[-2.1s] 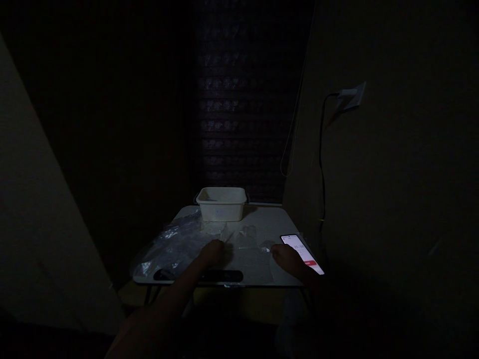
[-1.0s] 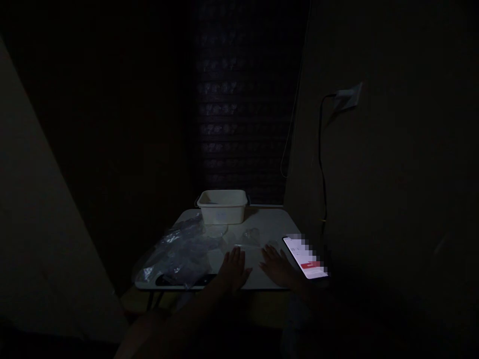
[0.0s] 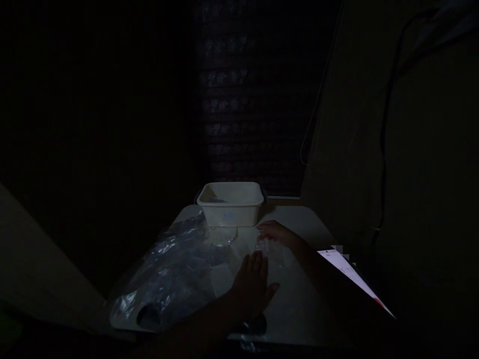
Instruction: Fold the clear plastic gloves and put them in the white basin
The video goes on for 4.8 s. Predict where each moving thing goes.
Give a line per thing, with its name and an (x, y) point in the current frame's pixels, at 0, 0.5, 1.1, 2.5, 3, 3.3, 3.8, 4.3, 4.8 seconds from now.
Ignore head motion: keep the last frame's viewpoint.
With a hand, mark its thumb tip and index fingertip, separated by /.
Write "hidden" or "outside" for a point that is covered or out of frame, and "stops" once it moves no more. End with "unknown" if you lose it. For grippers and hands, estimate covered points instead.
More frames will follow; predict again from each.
clear plastic glove: (266, 267) (263, 262) (260, 260) (257, 260) (255, 259) (255, 261) (254, 261) (263, 262) (263, 262)
left hand: (276, 286)/(268, 260) (278, 283)/(271, 260) (279, 281)/(271, 262) (281, 278)/(270, 263) (281, 278)/(271, 262) (281, 278)/(271, 262) (280, 279)/(271, 263) (289, 284)/(284, 266) (295, 289)/(288, 272)
right hand: (259, 227)/(256, 229) (262, 223)/(259, 224) (254, 222)/(252, 223) (255, 224)/(253, 224) (249, 225)/(248, 225) (249, 224)/(248, 225) (251, 223)/(249, 225) (267, 225)/(267, 227) (270, 223)/(270, 225)

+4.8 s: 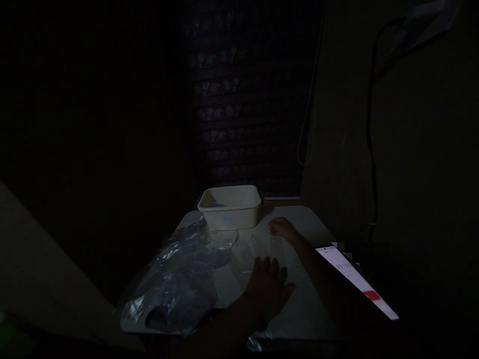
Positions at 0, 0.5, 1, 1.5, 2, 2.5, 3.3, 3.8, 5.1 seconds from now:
clear plastic glove: (263, 262) (264, 262) (265, 264) (273, 268) (271, 269) (272, 269) (271, 267) (269, 267) (263, 268)
left hand: (293, 287)/(288, 271) (299, 293)/(292, 277) (303, 298)/(298, 280) (317, 315)/(312, 291) (315, 324)/(310, 297) (317, 329)/(313, 300) (323, 326)/(315, 294) (292, 301)/(289, 274) (288, 317)/(286, 294)
right hand: (269, 225)/(269, 227) (274, 227)/(274, 229) (278, 229)/(279, 233) (288, 244)/(291, 250) (289, 243)/(291, 248) (295, 246)/(298, 252) (276, 231)/(275, 234) (272, 227)/(269, 229) (257, 231)/(255, 233)

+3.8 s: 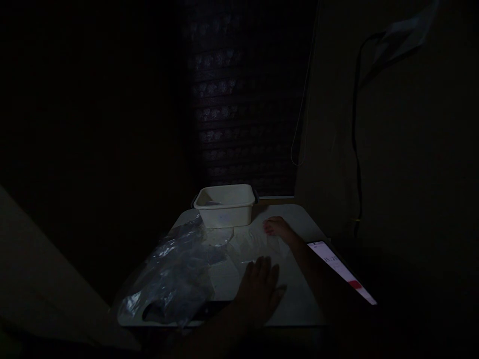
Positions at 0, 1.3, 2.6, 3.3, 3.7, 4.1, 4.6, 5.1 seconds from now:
clear plastic glove: (262, 261) (256, 263) (254, 262) (251, 263) (250, 263) (246, 263) (259, 265) (270, 269)
left hand: (282, 291)/(281, 267) (278, 305)/(278, 285) (277, 309)/(278, 283) (268, 312)/(269, 287) (265, 309)/(262, 288) (268, 310)/(262, 288) (264, 279)/(257, 278) (295, 324)/(289, 304)
right hand: (265, 224)/(263, 226) (251, 229)/(250, 230) (247, 225)/(246, 225) (240, 226)/(240, 227) (230, 240)/(229, 244) (228, 235)/(228, 236) (270, 232)/(266, 234) (308, 252)/(303, 250)

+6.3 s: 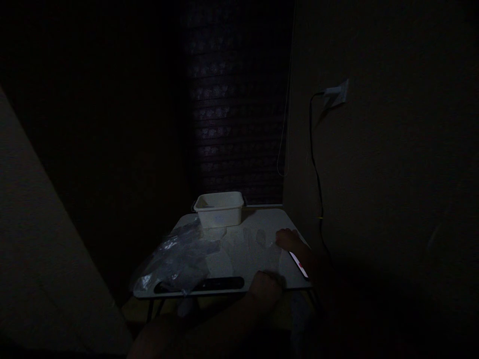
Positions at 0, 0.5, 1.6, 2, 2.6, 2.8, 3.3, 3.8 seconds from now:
left hand: (279, 288)/(280, 287) (278, 294)/(278, 288) (254, 260)/(254, 253) (262, 258)/(260, 249) (261, 259)/(257, 253) (260, 258)/(257, 253) (253, 250)/(252, 245) unknown
right hand: (280, 241)/(278, 242) (274, 238)/(271, 236) (274, 244)/(272, 248) (267, 254)/(271, 249) (271, 268)/(273, 257) (274, 277)/(277, 265) (276, 258)/(272, 260) (265, 263)/(259, 258)

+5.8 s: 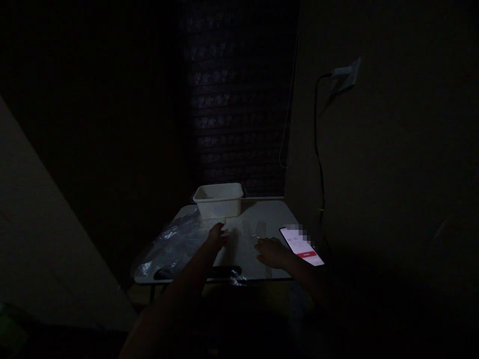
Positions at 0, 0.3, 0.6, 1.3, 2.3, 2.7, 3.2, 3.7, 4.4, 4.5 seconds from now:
left hand: (222, 225)/(224, 227) (219, 220)/(225, 224) (219, 221)/(226, 226) (218, 221)/(226, 227) (230, 218)/(241, 225) (234, 240)/(232, 235) (241, 261)/(237, 244) (242, 255)/(237, 241) unknown

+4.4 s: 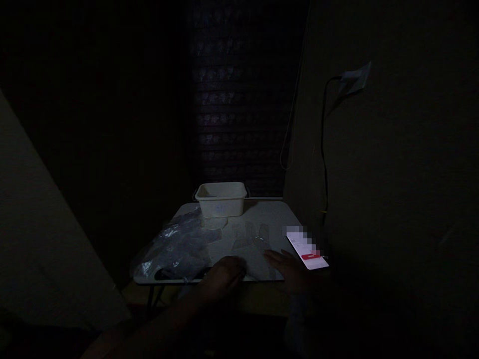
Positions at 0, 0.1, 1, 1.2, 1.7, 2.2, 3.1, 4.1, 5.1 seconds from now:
right hand: (279, 284)/(264, 256) (275, 282)/(261, 257) (267, 260)/(265, 262) (266, 256)/(263, 257) (266, 241)/(265, 243) (268, 258)/(265, 249) (271, 257)/(270, 250) (257, 252)/(258, 240) (254, 254)/(258, 240)

